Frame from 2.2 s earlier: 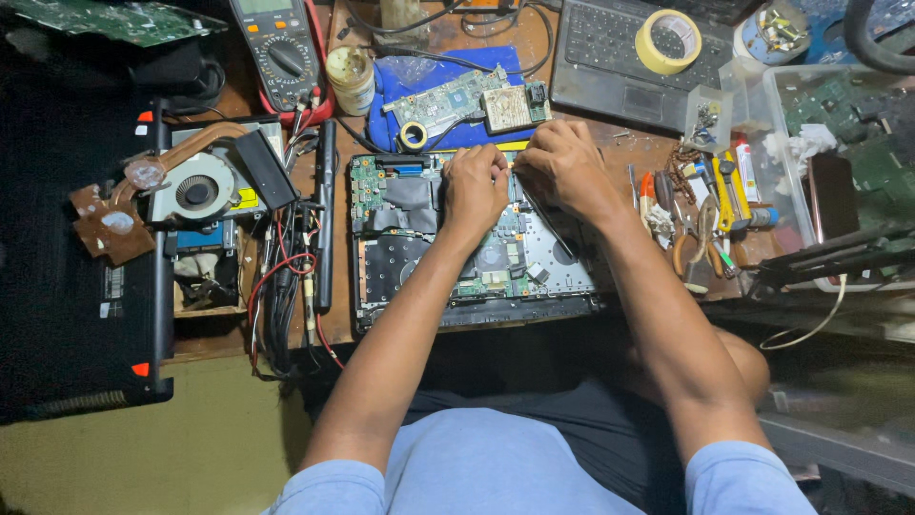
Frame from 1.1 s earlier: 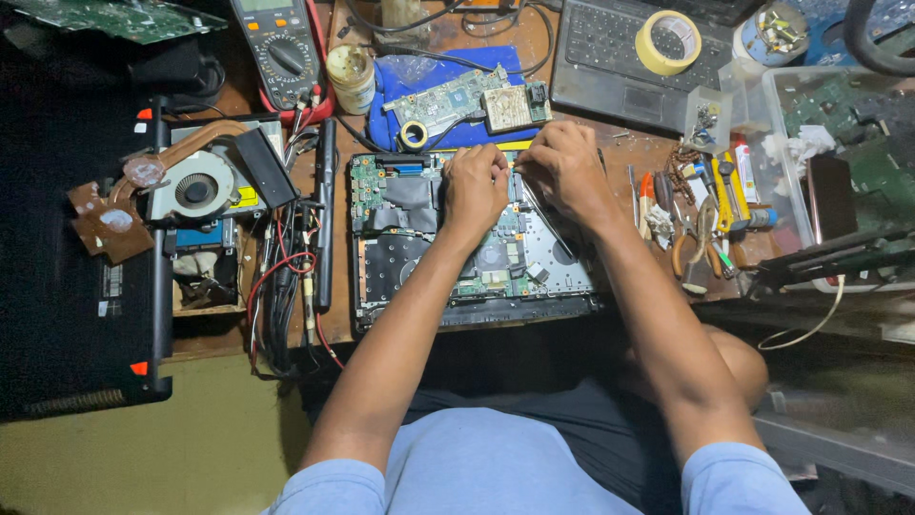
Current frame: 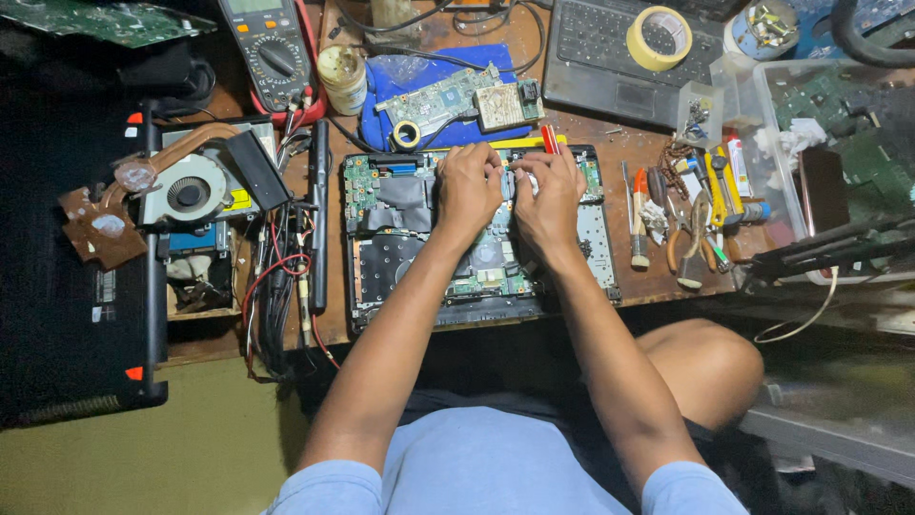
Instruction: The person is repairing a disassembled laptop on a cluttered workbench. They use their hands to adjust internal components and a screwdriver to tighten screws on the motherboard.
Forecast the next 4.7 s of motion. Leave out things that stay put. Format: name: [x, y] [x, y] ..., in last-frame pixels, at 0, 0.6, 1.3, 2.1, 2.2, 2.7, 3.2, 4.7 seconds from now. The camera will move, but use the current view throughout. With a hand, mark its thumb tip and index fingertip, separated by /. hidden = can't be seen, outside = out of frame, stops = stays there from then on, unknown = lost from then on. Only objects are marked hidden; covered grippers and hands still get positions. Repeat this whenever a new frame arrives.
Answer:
left hand: [498, 171]/[495, 169] [498, 172]/[494, 171] [497, 171]/[495, 171] [493, 177]/[499, 169] [493, 180]/[500, 170] [495, 190]/[504, 170] [496, 199]/[504, 174] [419, 186]/[429, 165]

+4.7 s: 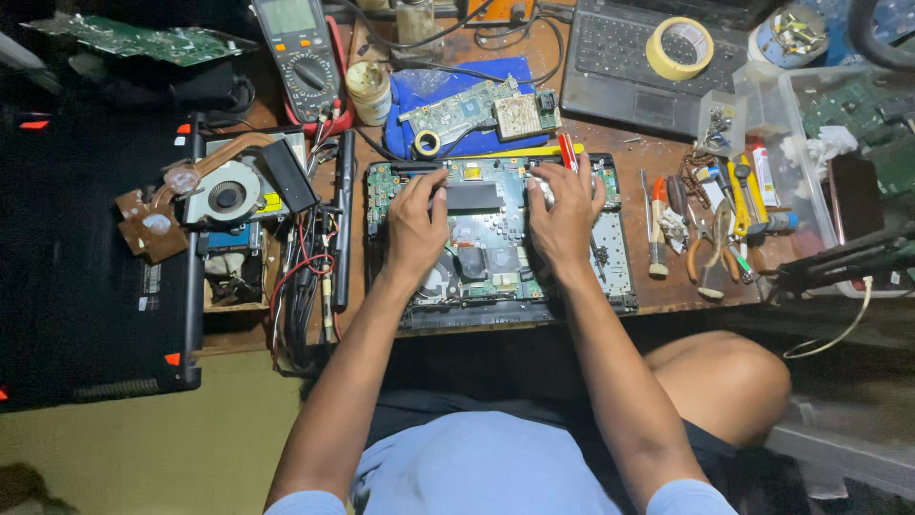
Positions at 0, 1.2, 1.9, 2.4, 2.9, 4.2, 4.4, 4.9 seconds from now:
left hand: [438, 192]/[448, 172] [460, 204]/[466, 190] [457, 202]/[464, 191] [456, 202]/[464, 191] [456, 203]/[463, 192] [457, 203]/[464, 193] [450, 201]/[461, 192] [441, 197]/[452, 187]
right hand: [532, 181]/[530, 173] [497, 166]/[496, 159] [496, 167]/[497, 161] [500, 160]/[496, 158] [516, 163]/[498, 159] [503, 164]/[497, 157] [506, 166]/[501, 162] [499, 172]/[497, 167]

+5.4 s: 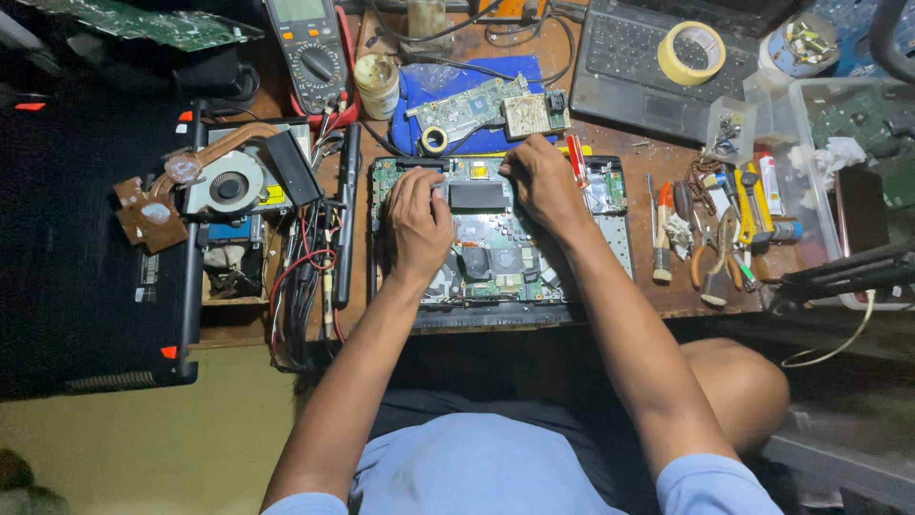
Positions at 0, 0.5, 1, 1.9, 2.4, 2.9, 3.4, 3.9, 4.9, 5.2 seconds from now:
left hand: [433, 192]/[442, 179] [427, 190]/[433, 172] [439, 192]/[443, 178] [445, 197]/[450, 175] [446, 195]/[448, 168] [446, 198]/[452, 176] [448, 201]/[453, 178] [448, 201]/[453, 179] [449, 193]/[452, 180] [458, 192]/[459, 189]
right hand: [501, 168]/[505, 166] [501, 167]/[508, 165] [471, 174]/[471, 167] [457, 166]/[462, 161] [459, 153]/[467, 160] [457, 167]/[463, 164] [460, 165]/[461, 164] [461, 169]/[460, 164] [513, 160]/[516, 161] [574, 195]/[578, 195]

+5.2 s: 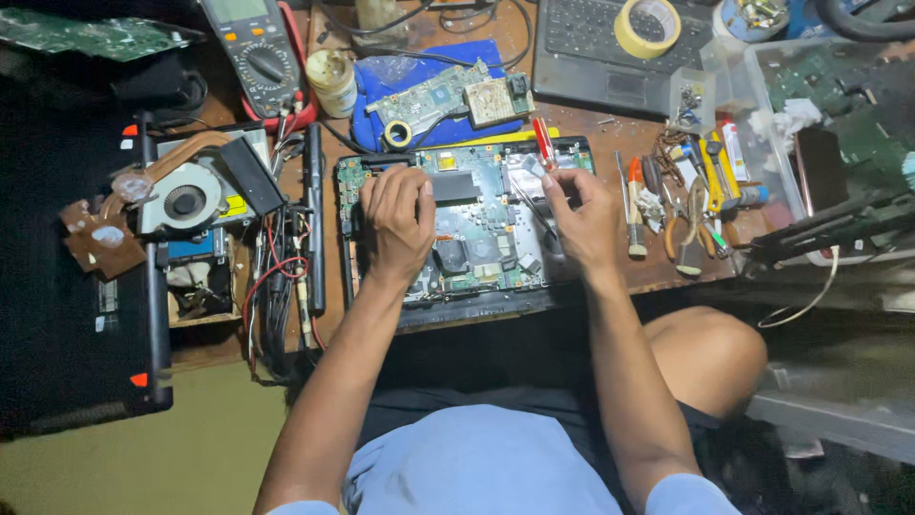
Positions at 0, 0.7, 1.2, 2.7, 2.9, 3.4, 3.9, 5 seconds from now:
metal tweezers: [536, 213] [536, 213] [526, 199] [448, 157] stops
left hand: [428, 187]/[429, 183] [354, 246]/[359, 247] [401, 192]/[403, 186] [415, 171]/[417, 168] [416, 172]/[417, 168] [414, 171]/[416, 170] [414, 173]/[416, 169] [413, 172]/[416, 158]
right hand: [546, 179]/[550, 179] [485, 225]/[486, 227] [540, 213]/[543, 203] [458, 161]/[459, 157] stops

